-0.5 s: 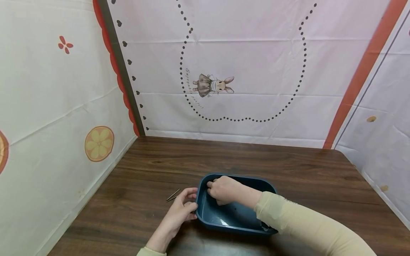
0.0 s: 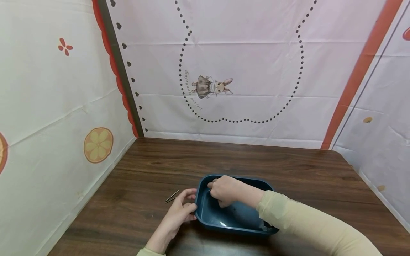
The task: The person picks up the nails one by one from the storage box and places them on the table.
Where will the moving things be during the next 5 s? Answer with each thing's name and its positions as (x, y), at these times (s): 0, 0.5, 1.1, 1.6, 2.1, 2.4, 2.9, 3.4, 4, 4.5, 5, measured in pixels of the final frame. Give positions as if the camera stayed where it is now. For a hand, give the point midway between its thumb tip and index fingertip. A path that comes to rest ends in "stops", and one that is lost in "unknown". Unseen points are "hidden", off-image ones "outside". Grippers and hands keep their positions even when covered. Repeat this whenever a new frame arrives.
right hand: (217, 201) (220, 197) (227, 188) (241, 179) (258, 178) (266, 179) (276, 182) (281, 186) (295, 192) (299, 196) (304, 206)

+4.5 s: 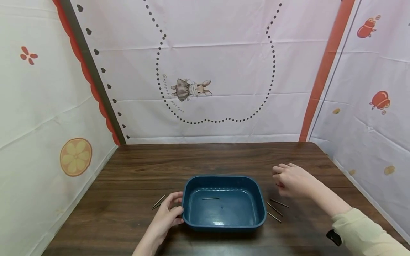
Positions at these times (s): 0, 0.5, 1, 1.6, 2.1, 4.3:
right hand: (279, 188) (285, 197) (283, 198) (281, 199) (281, 200) (277, 198)

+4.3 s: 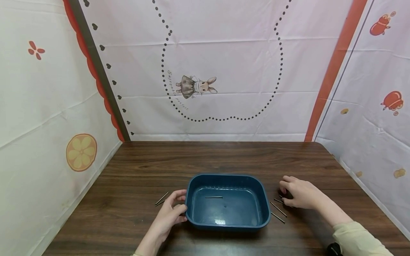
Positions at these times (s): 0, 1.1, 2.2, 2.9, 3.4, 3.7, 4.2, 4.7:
right hand: (282, 198) (280, 183) (268, 169) (255, 167) (240, 166) (233, 167) (220, 171) (214, 175)

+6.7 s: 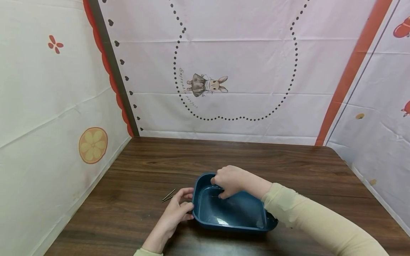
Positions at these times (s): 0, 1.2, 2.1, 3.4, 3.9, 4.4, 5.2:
right hand: (214, 193) (214, 199) (211, 198) (218, 201) (217, 200) (216, 202) (219, 193)

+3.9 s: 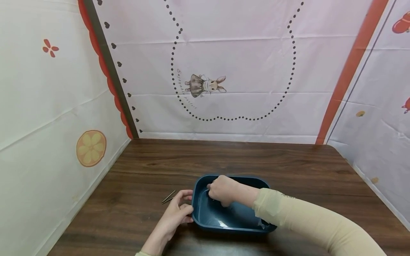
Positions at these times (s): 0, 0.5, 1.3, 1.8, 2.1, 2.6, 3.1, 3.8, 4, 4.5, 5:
right hand: (216, 201) (216, 203) (218, 194) (221, 185) (225, 182) (236, 177) (248, 175) (266, 179) (269, 178) (280, 179) (289, 183)

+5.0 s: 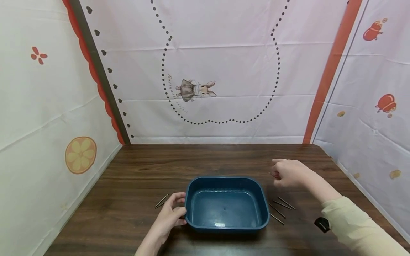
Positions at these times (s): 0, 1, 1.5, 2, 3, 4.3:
metal nail: hidden (283, 187) (286, 191) (286, 193) stops
right hand: (277, 181) (288, 192) (291, 197) stops

